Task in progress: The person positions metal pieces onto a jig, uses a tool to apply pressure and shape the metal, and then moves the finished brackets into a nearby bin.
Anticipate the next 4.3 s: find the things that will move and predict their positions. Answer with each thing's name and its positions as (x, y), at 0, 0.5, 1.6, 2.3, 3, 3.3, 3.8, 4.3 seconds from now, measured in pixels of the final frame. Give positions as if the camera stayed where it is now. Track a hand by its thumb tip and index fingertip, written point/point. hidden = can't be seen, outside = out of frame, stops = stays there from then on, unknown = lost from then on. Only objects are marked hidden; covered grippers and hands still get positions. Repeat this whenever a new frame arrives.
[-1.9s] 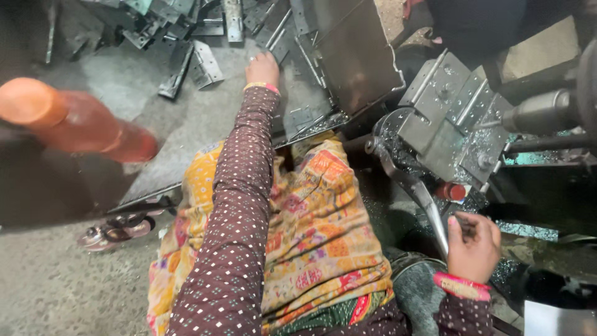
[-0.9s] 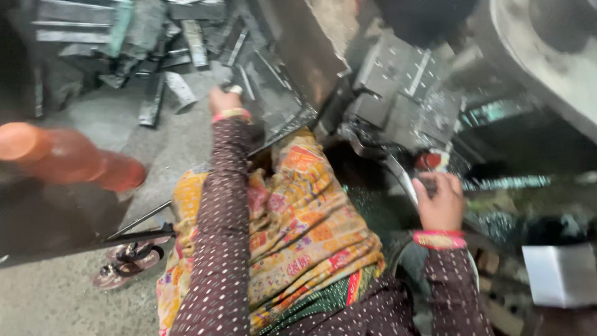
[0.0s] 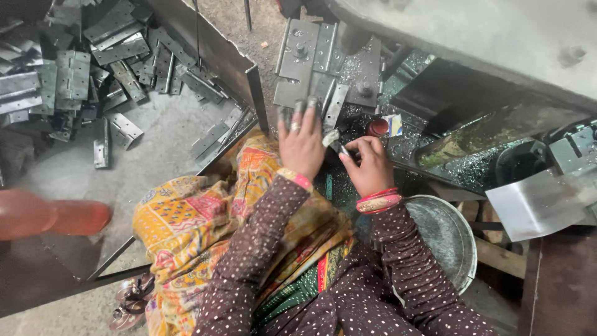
metal lever handle: (345, 152) (335, 148) (336, 173) (339, 158) (334, 158) stops
steel hinge: (330, 105) (318, 83) (322, 74) (326, 56) (323, 86) (326, 114) (321, 87) (320, 83)
left hand: (315, 132)/(313, 111) (324, 112)/(320, 104) (324, 111)/(318, 95) (324, 91)/(326, 84) (321, 129)/(319, 119) (320, 135)/(323, 123) (330, 104)/(322, 86) (321, 115)/(317, 99)
right hand: (342, 155)/(350, 148) (340, 156)/(349, 147) (329, 196)/(345, 183) (335, 180)/(357, 166) (341, 164)/(357, 144) (345, 159)/(368, 134) (344, 165)/(362, 141) (342, 170)/(358, 150)

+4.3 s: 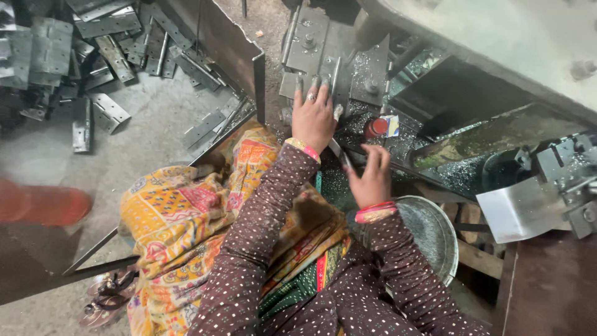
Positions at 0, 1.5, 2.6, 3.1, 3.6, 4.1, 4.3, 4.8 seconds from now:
metal lever handle: (340, 156) (341, 162) (349, 164) (326, 141) (326, 141) (331, 150) (332, 154) (335, 149)
steel hinge: (334, 77) (335, 67) (342, 36) stops
steel hinge: hidden hidden hidden hidden hidden (173, 92) (171, 91) (161, 86)
left hand: (332, 111)/(328, 94) (336, 102)/(328, 91) (304, 84)/(306, 73) (155, 76)/(136, 67) unknown
right hand: (348, 168)/(366, 148) (339, 188)/(354, 174) (343, 174)/(357, 162) (359, 143)/(365, 135) (364, 145)/(368, 139) (355, 147)/(360, 140) stops

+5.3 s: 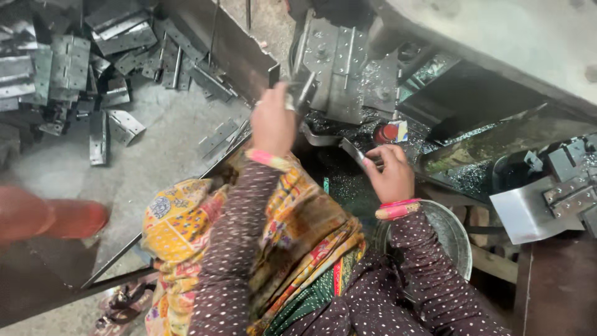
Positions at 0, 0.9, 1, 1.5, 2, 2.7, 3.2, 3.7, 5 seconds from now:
metal lever handle: (355, 154) (358, 153) (357, 152) (354, 150) (348, 165) (349, 156) (351, 159) (352, 163) (348, 157)
steel hinge: (303, 93) (347, 96) (347, 88) (345, 81) (345, 87) (345, 60) (346, 53) (345, 59) (347, 88)
left hand: (285, 101)/(287, 85) (343, 124)/(337, 108) (345, 114)/(338, 101) (339, 107)/(335, 96) (340, 120)/(335, 108) (343, 92)/(337, 83) (339, 85)/(338, 74) (341, 88)/(339, 80) (338, 119)/(335, 102)
right hand: (366, 160)/(370, 155) (362, 159)/(368, 153) (363, 160)/(369, 153) (362, 159)/(367, 153) (343, 192)/(360, 169) (347, 181)/(364, 167) (345, 184)/(364, 172) (349, 176)/(365, 168) (343, 178)/(361, 166)

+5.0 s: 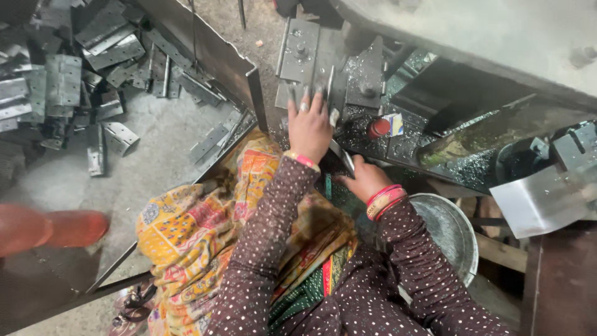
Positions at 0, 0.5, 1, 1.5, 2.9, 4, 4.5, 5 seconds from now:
metal lever handle: (343, 157) (343, 157) (344, 161) (344, 163) (336, 151) stops
steel hinge: (329, 89) (329, 76) (329, 71) (330, 60) (325, 43) stops
steel hinge: hidden hidden hidden hidden hidden (178, 98) (317, 104) (323, 99)
left hand: (326, 120)/(322, 103) (334, 103)/(322, 89) (327, 101)/(323, 90) (326, 97)/(323, 86) (202, 95)/(193, 79) (166, 98)/(147, 87) (299, 107)/(292, 98) (323, 129)/(317, 115)
right hand: (339, 179)/(357, 165) (344, 185)/(358, 171) (344, 189)/(359, 174) (340, 192)/(359, 173) (351, 145)/(356, 133) (344, 147)/(349, 137) (346, 151)/(352, 143) (344, 152)/(350, 144)

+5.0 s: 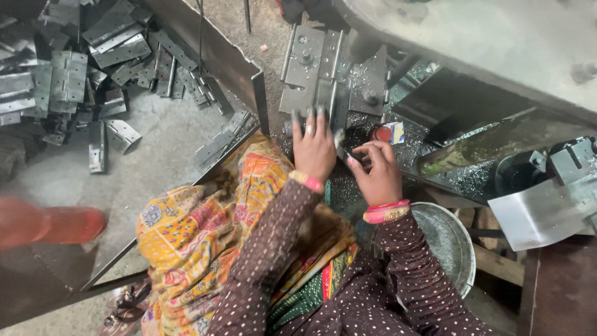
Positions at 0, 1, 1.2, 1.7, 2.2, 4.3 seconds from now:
metal lever handle: (343, 156) (339, 175) (346, 157) stops
steel hinge: (331, 105) (331, 94) (332, 86) (333, 71) (335, 58) hidden
left hand: (330, 136)/(324, 121) (328, 123)/(325, 108) (333, 113)/(325, 103) (333, 105)/(329, 98) (331, 93)/(331, 82) (335, 123)/(335, 118)
right hand: (350, 160)/(357, 152) (336, 201)/(350, 181) (344, 180)/(360, 166) (341, 189)/(358, 174) (338, 189)/(357, 174) (352, 172)/(363, 158)

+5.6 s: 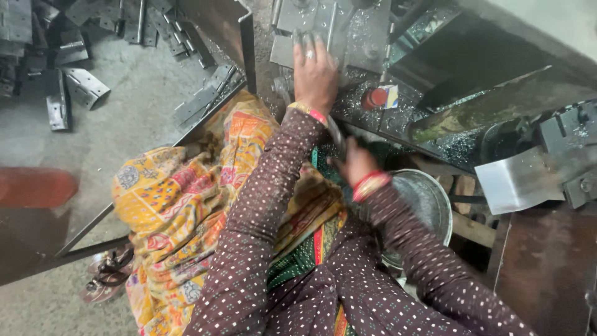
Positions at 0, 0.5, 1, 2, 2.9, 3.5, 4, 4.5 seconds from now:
metal lever handle: (336, 135) (337, 138) (334, 139) hidden (351, 105) (351, 105) hidden hidden
steel hinge: (330, 30) (330, 19) (328, 15) hidden (320, 16) (320, 16) (320, 16) hidden
yellow patterned cloth: (201, 201) (201, 201) (201, 201) (256, 194) (245, 214) (249, 225) stops
left hand: (327, 62)/(320, 46) (334, 56)/(324, 44) (326, 51)/(322, 44) (244, 150)/(235, 133) (238, 156)/(238, 143) (219, 161)/(224, 151) (211, 164)/(215, 153) (205, 161)/(215, 154)
right hand: (329, 160)/(347, 147) (328, 160)/(351, 143) (328, 162)/(350, 149) (394, 185)/(394, 178) (353, 230)/(351, 220) (380, 230)/(376, 220) outside outside

